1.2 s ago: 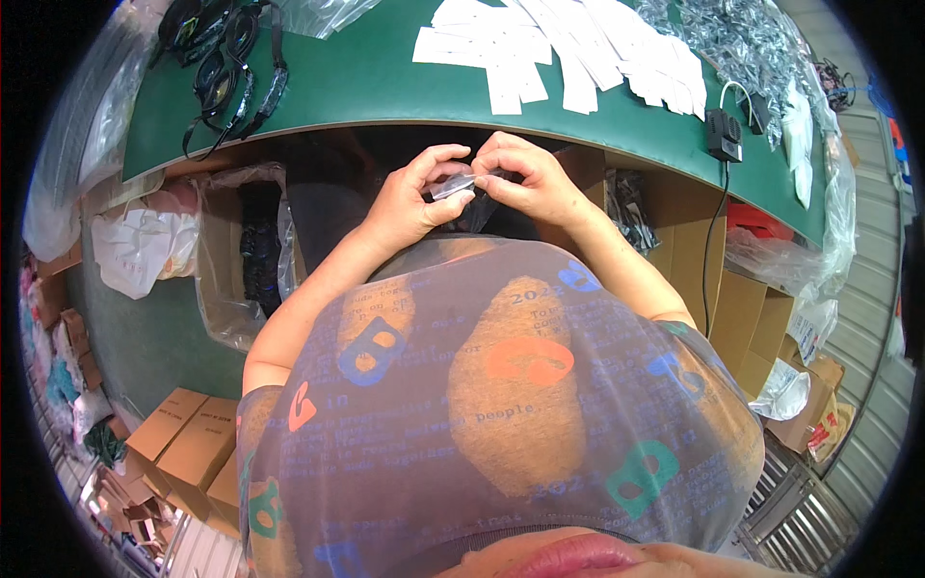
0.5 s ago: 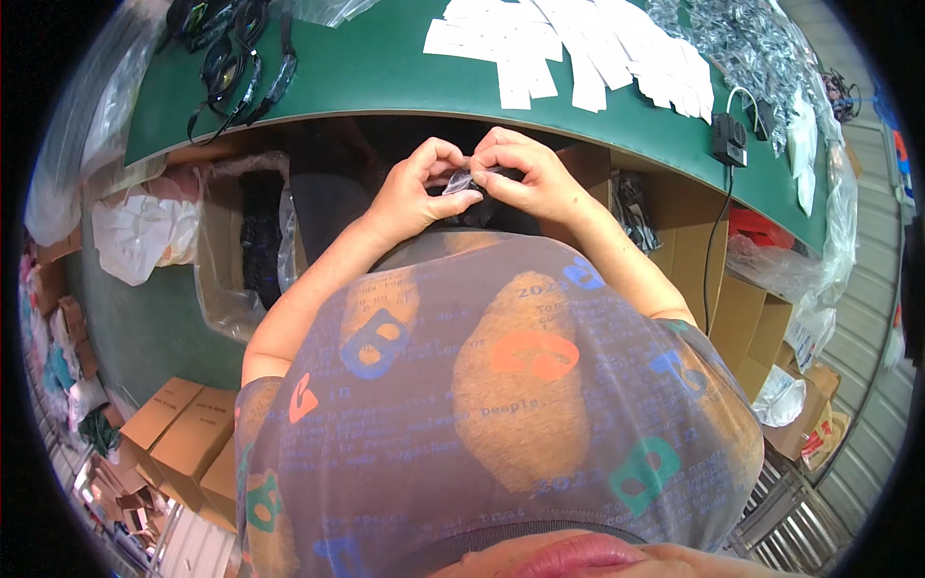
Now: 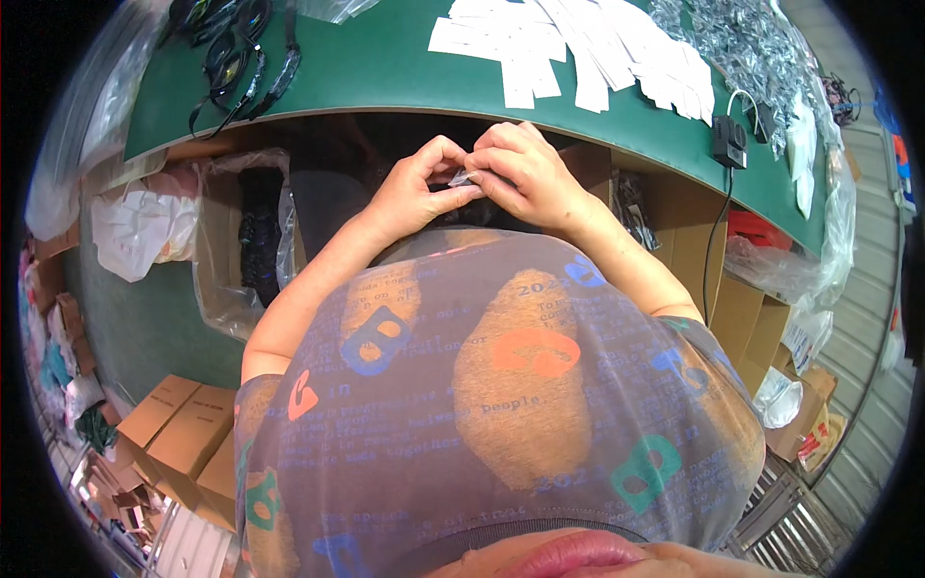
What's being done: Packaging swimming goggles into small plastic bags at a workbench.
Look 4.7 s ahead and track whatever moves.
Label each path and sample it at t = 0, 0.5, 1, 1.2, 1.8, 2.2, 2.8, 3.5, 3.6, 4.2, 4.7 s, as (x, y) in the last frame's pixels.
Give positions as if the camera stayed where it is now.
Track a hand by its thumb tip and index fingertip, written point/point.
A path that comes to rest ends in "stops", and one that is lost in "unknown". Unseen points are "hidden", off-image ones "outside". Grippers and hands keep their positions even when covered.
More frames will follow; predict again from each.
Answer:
goggles packed in a clear bag: (462, 184) (459, 186) (449, 184) (456, 175) (449, 202) (448, 201) (683, 265) hidden hidden hidden hidden
black goggles with gold lenses: (237, 43) (237, 43) (237, 43) (237, 43) (237, 43) (237, 43) (237, 43) (219, 3) outside (350, 183) (307, 170)
left hand: (477, 198)/(464, 169) (478, 198)/(465, 168) (473, 195)/(460, 164) (463, 195)/(445, 164) (439, 186)/(434, 179) (432, 208)/(422, 201) (192, 76)/(196, 78) (208, 9)/(191, 2) (217, 1)/outside (345, 175)/(367, 167) (306, 163)/(322, 147)
right hand: (478, 183)/(472, 171) (473, 193)/(467, 178) (463, 195)/(459, 181) (474, 175)/(464, 137) (461, 181)/(458, 171) (475, 206)/(474, 196) (713, 271)/(711, 251) (497, 147)/(480, 94) (458, 105)/(459, 24) (466, 15)/outside outside

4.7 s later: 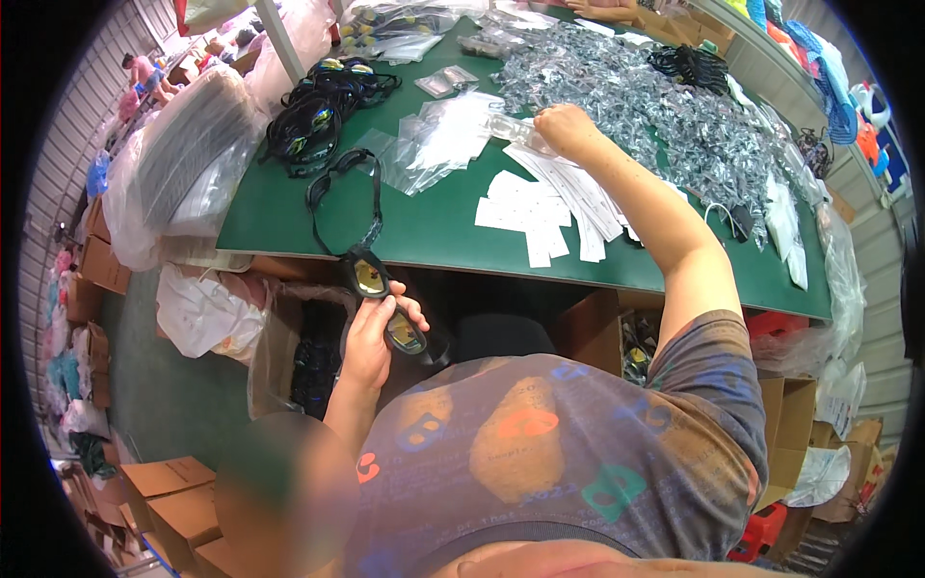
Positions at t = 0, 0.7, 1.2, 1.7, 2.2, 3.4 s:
black goggles with gold lenses: (387, 305) (398, 272) (411, 292) (407, 302) (433, 317) (454, 321)
clear plastic goggle insert: (520, 134) (408, 266) (417, 292) (406, 306) (431, 316) (453, 320)
small clear accessory packet: hidden hidden hidden hidden (606, 127) (459, 327)
left hand: (390, 299)/(402, 289) (382, 258)/(415, 257) (412, 289)/(417, 269) (410, 307)/(407, 298) (436, 311)/(446, 302) (451, 323)/(469, 319)
right hand: (545, 132)/(547, 129) (423, 275)/(411, 250) (431, 295)/(421, 243) (555, 184)/(550, 173) (606, 132)/(603, 129) (470, 342)/(465, 324)

